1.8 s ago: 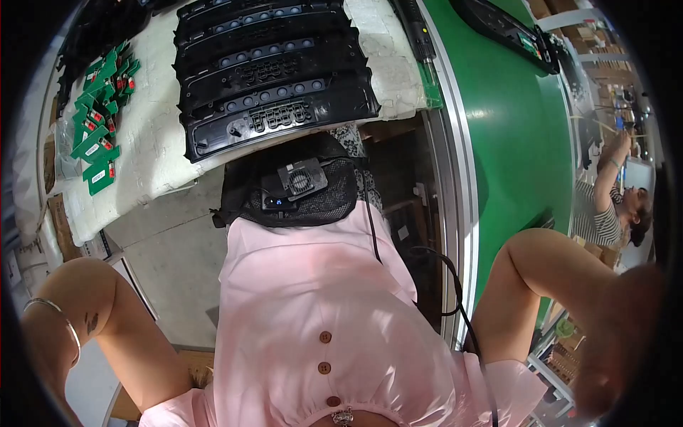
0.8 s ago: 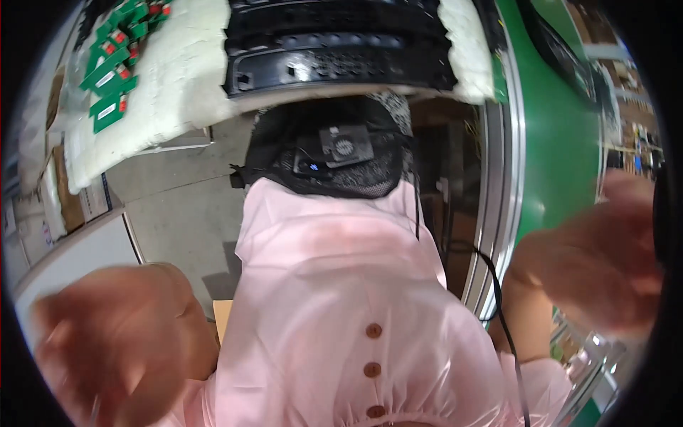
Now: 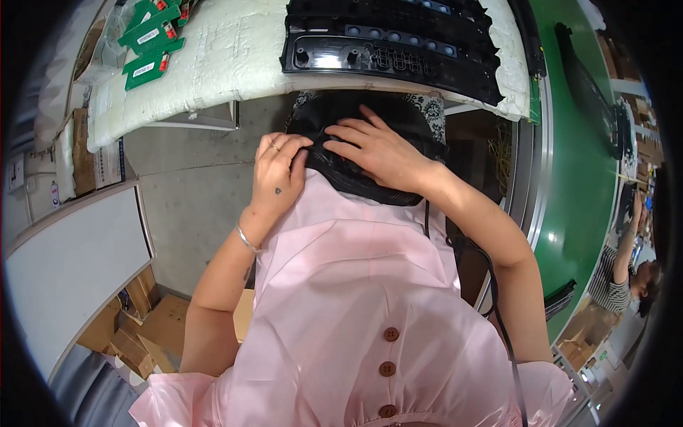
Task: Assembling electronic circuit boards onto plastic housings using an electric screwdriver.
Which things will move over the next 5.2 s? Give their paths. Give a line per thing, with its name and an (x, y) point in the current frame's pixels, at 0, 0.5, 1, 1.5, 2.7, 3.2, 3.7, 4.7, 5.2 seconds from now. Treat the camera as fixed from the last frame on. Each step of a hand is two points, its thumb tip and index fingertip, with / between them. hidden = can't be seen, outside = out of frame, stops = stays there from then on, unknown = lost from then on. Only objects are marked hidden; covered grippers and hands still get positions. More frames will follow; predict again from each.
black waist bag: (363, 155) (361, 155) (376, 152) (374, 153) (352, 148) (376, 138) (362, 134) (361, 170) (348, 155)
left hand: (303, 152)/(308, 141) (382, 158)/(361, 119) (349, 156)/(355, 111) (347, 152)/(351, 118) (327, 178)/(344, 168) (287, 138)/(292, 120) (282, 128)/(282, 104) (293, 171)/(293, 164) (250, 164)/(242, 161)
right hand: (365, 166)/(333, 142) (401, 121)/(400, 109) (429, 125)/(429, 117) (431, 137)/(426, 119) (367, 153)/(366, 142) (291, 146)/(290, 139) (276, 141)/(279, 136) (366, 134)/(364, 146) (451, 146)/(450, 155)

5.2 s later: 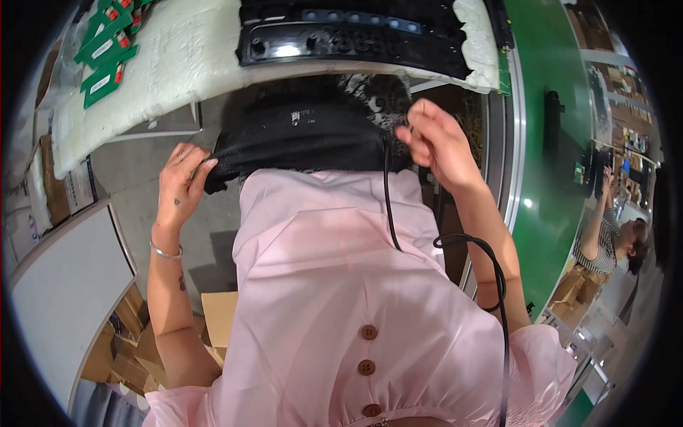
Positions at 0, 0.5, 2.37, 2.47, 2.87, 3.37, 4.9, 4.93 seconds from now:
black waist bag: (309, 139) (325, 135) (374, 178) (389, 184) (470, 242) hidden hidden hidden
left hand: (213, 161)/(205, 159) (377, 140)/(387, 123) (455, 236)/(451, 232) (438, 238)/(437, 233) (292, 162)/(298, 157) (250, 156)/(253, 159) (223, 137)/(233, 136) (225, 136)/(235, 136)
right hand: (415, 118)/(415, 127) (416, 125)/(414, 136) (327, 173)/(331, 163) (318, 163)/(326, 162) (489, 154)/(469, 181) (434, 273)/(437, 257) (409, 148)/(388, 152) (409, 146)/(388, 150)

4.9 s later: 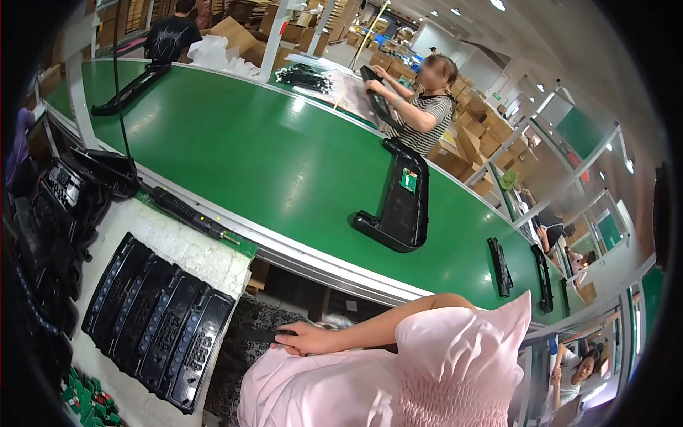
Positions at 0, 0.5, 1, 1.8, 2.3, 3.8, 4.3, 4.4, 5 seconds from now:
left hand: (226, 424)/(228, 417) (223, 409)/(235, 413) (225, 375)/(241, 390) (233, 385)/(250, 391) (251, 369)/(261, 380) outside/(178, 418) unknown
right hand: (277, 338)/(276, 348) (265, 338)/(266, 336) (275, 338)/(265, 339) (272, 343)/(277, 330) (275, 370)/(270, 363) (210, 296)/(191, 277) (328, 86)/(319, 63) (318, 91)/(310, 66) (113, 211)/(97, 198)

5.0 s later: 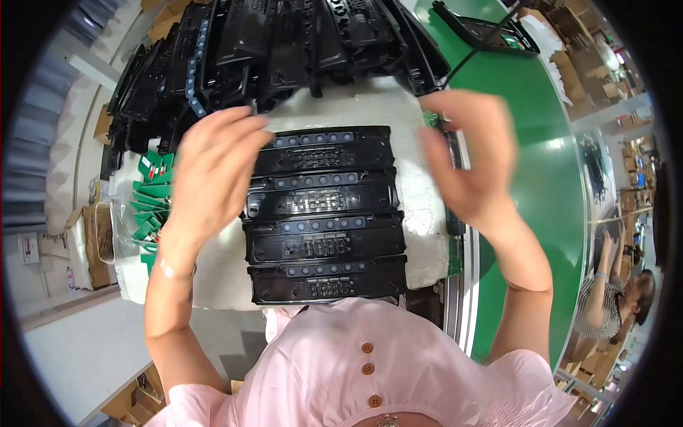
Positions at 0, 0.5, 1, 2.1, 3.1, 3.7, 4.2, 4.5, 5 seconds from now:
green circuit board: hidden hidden hidden (141, 257) (151, 279) (148, 242) (229, 188) (267, 216) (252, 261)
left hand: (233, 166)/(253, 146) (256, 159)/(278, 142) (208, 274)/(204, 263) (163, 300)/(142, 286) (181, 306)/(165, 285) (180, 298)/(168, 269) (207, 242)/(247, 213) (192, 237)/(237, 209) (193, 261)/(216, 226)
right hand: (439, 141)/(445, 113) (355, 159)/(345, 145) (193, 229)/(172, 225) (154, 260)/(149, 239) (173, 280)/(159, 267) (169, 262)/(157, 236) (242, 194)/(227, 173) (280, 230)/(260, 204) (264, 275)/(252, 250)

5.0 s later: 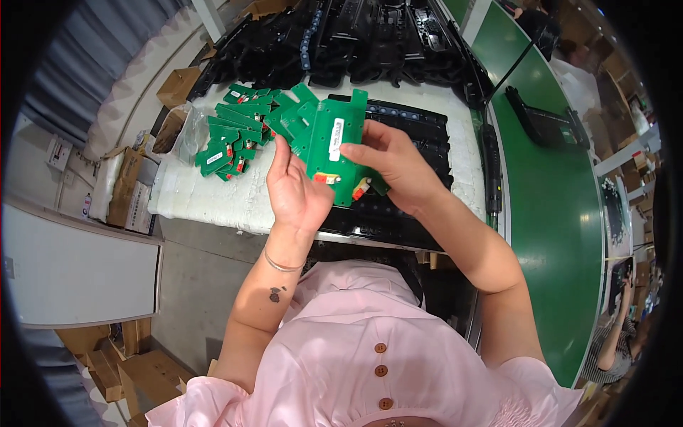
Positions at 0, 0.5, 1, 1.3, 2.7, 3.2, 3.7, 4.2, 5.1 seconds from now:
green circuit board: (336, 142) (344, 146) (338, 150) (351, 144) (334, 87) (411, 89) (385, 115) stops
green circuit board: hidden hidden hidden hidden hidden (311, 140) (300, 122) (296, 125) (388, 113)
left hand: (279, 135)/(314, 112) (239, 147)/(267, 124) (276, 138)/(310, 124) (262, 132)/(299, 124) (311, 75)/(344, 72) (304, 104)/(341, 107) (290, 96)/(318, 91) (285, 98)/(320, 96) (278, 97)/(303, 90)
right hand: (346, 148)/(335, 139) (356, 148)/(346, 142) (351, 145)/(340, 149) (365, 135)/(355, 144) (339, 106)/(357, 92) (430, 116)/(424, 92) (413, 130)/(403, 110) (415, 129)/(412, 120) (409, 132)/(404, 105)

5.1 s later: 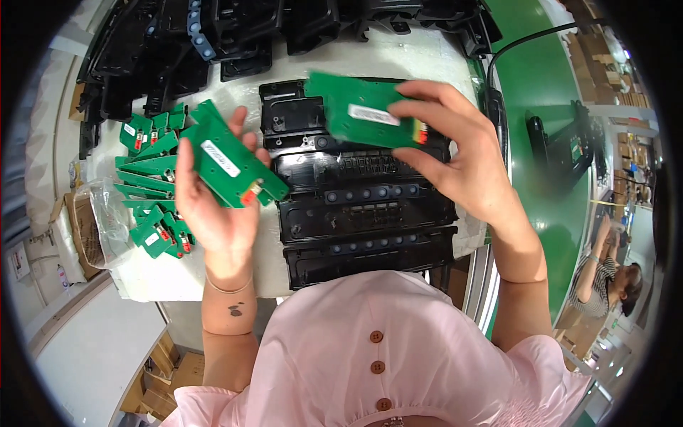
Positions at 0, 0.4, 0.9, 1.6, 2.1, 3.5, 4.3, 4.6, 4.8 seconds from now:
green circuit board: (369, 113) (362, 155) (362, 155) (367, 151) stops
green circuit board: (223, 160) (230, 158) (225, 157) (291, 178) (372, 210) (384, 211) stops
green circuit board: hidden hidden hidden (281, 213) (229, 192) (326, 221) (427, 257) (410, 262) (388, 257)
left hand: (185, 144)/(219, 111) (200, 138)/(229, 117) (196, 139)/(226, 112) (214, 165)/(269, 114) (194, 179)/(221, 138) (268, 211)/(296, 148) (330, 273)/(316, 221) (337, 280)/(327, 250) (342, 282)/(325, 254)
right hand: (410, 156)/(403, 117) (398, 179)/(391, 154) (410, 173)/(404, 154) (342, 226)/(339, 182) (410, 232)/(403, 210) (373, 273)/(395, 221) (450, 268)/(462, 242) (445, 278)/(439, 257) (423, 274)/(417, 255)

